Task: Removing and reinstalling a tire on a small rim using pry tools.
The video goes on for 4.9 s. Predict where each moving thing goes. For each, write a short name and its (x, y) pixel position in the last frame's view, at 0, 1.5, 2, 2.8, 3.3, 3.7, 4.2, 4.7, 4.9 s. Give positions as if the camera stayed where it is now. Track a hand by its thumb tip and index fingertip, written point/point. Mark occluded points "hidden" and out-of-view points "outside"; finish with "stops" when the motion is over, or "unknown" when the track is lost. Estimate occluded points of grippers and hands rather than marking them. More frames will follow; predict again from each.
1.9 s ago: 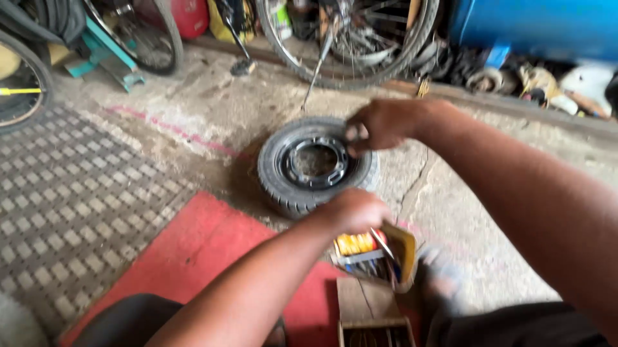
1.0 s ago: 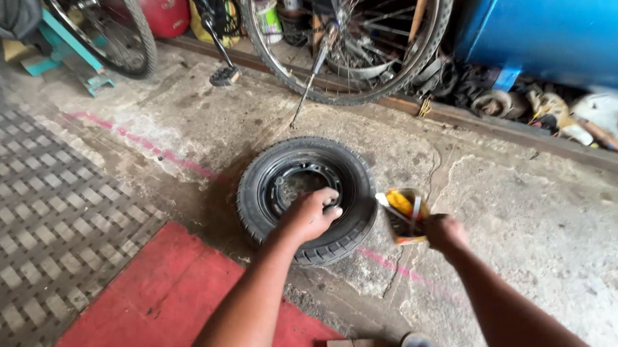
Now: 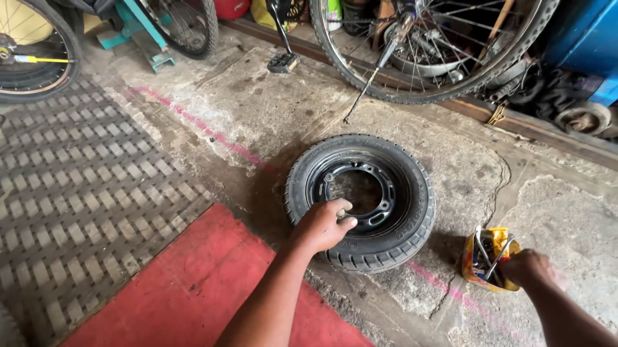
yellow tool container: (491, 260) (471, 250) stops
red-handled valve tool: hidden (403, 138) (374, 151) (369, 152) (369, 153) (365, 156) (366, 157) hidden hidden
left hand: (356, 220)/(351, 205) (357, 220)/(345, 205) (357, 210)/(337, 190) stops
right hand: (496, 267)/(514, 272) (407, 136)/(411, 135) (376, 140)/(375, 140) (371, 142)/(371, 141) (368, 144)/(371, 143) (360, 150)/(374, 152) (364, 154)/(375, 155) (358, 160)/(370, 158) (363, 163)/(373, 159)

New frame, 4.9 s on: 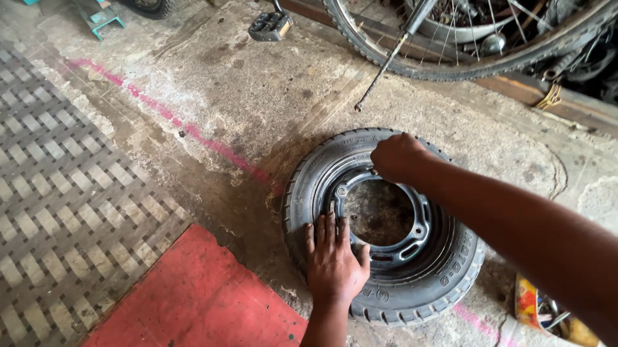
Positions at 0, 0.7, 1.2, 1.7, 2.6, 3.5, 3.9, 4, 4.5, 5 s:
right hand: (376, 173)/(388, 166) (365, 168)/(373, 164) (380, 158)/(373, 166) (378, 160)/(376, 161) (374, 156)/(375, 164) (376, 161)/(370, 163) (374, 158)/(376, 159) (372, 160)/(372, 158) (375, 154)/(373, 161) (383, 157)/(371, 160)

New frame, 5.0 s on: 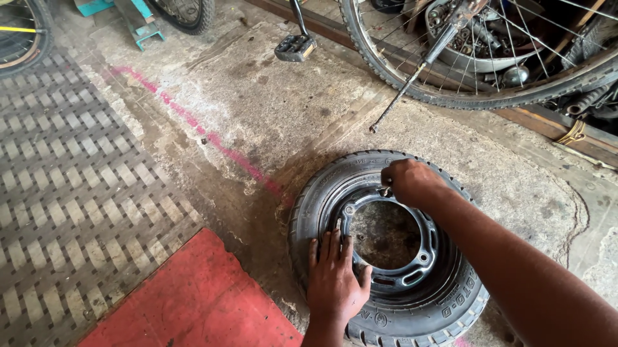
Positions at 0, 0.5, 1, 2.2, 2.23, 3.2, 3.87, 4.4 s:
red-handled valve tool: (388, 188) (388, 188) (391, 187) (546, 110) (546, 107) (569, 208) (556, 248) (550, 267)
left hand: (368, 265)/(347, 234) (371, 221)/(361, 209) (380, 193)/(374, 192) (453, 107)/(461, 94) (459, 105)/(466, 93) (585, 198)/(542, 201) (553, 210)/(523, 202) (506, 216)/(485, 208)
right hand: (397, 182)/(385, 183) (392, 179)/(390, 183) (393, 184)/(388, 183) (540, 139)/(545, 107) (548, 132)/(557, 102) (566, 195)/(560, 203) (563, 303)/(563, 293) (568, 281)/(551, 269)

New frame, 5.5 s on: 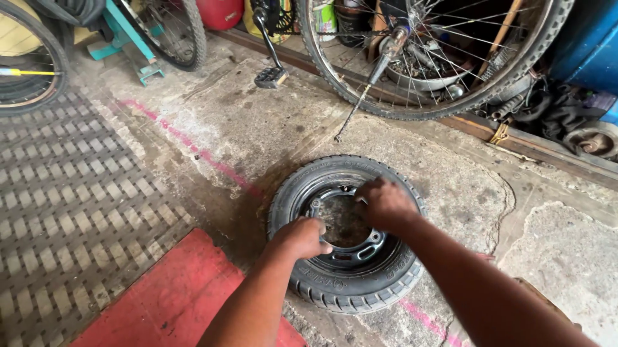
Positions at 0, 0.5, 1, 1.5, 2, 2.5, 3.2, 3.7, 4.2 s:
small tire on black rim: (348, 231) (350, 234) (347, 232) (348, 234) (349, 230) (343, 235) (345, 219) (345, 227) (349, 214)
left hand: (329, 249)/(322, 232) (296, 262)/(270, 220) (298, 272)/(282, 274) (302, 266)/(283, 222) (395, 236)/(372, 220) (381, 205)/(361, 213) (306, 179)/(288, 172) (304, 185)/(283, 173) (298, 224)/(260, 201)
right hand: (356, 207)/(356, 198) (315, 279)/(325, 242) (302, 284)/(320, 238) (314, 272)/(328, 241) (403, 200)/(421, 192) (410, 184)/(425, 193) (408, 186)/(416, 194) (413, 183)/(421, 197) (415, 173)/(417, 187)

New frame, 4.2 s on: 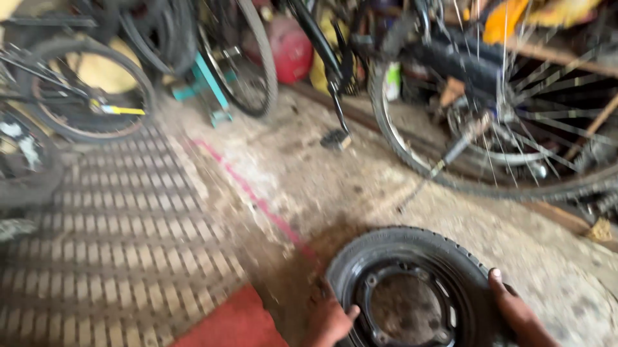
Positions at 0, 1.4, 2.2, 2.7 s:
small tire on black rim: (410, 301) (260, 165) (229, 120) (217, 105)
left hand: (358, 309)/(319, 275) (249, 135)/(224, 141) (232, 108)/(203, 96) (230, 92)/(220, 81)
right hand: (491, 269)/(489, 279) (262, 142)/(269, 127) (238, 100)/(245, 94) (239, 107)/(231, 82)

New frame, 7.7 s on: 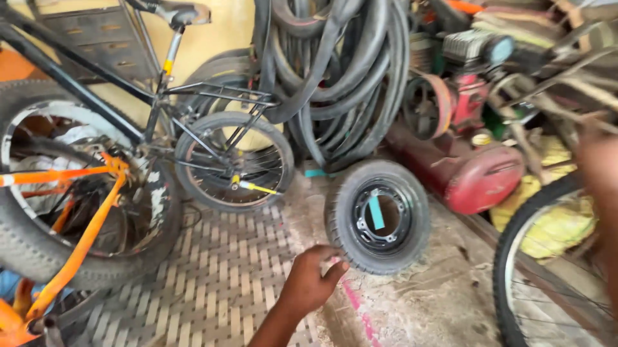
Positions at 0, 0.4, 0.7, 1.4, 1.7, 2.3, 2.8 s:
small tire on black rim: (380, 217) (380, 217) (370, 206) (381, 195) (391, 195) (410, 195) (403, 187)
teal bead breaker lever: (376, 212) (376, 212) (363, 196) (344, 173) (345, 189) (353, 153) (352, 96)
black bicycle: (565, 265) (471, 182) stops
left hand: (344, 264)/(339, 252) (353, 227)/(345, 218) (359, 194)/(348, 185) (341, 192)/(336, 199) (365, 201)/(343, 203) (364, 157)/(363, 161) (359, 84)/(363, 89)
right hand: (517, 131)/(547, 126) (377, 184)/(376, 191) (353, 186)/(346, 194) (413, 168)/(391, 194) (421, 159)/(411, 178) (412, 159)/(453, 151) (399, 167)/(414, 141)

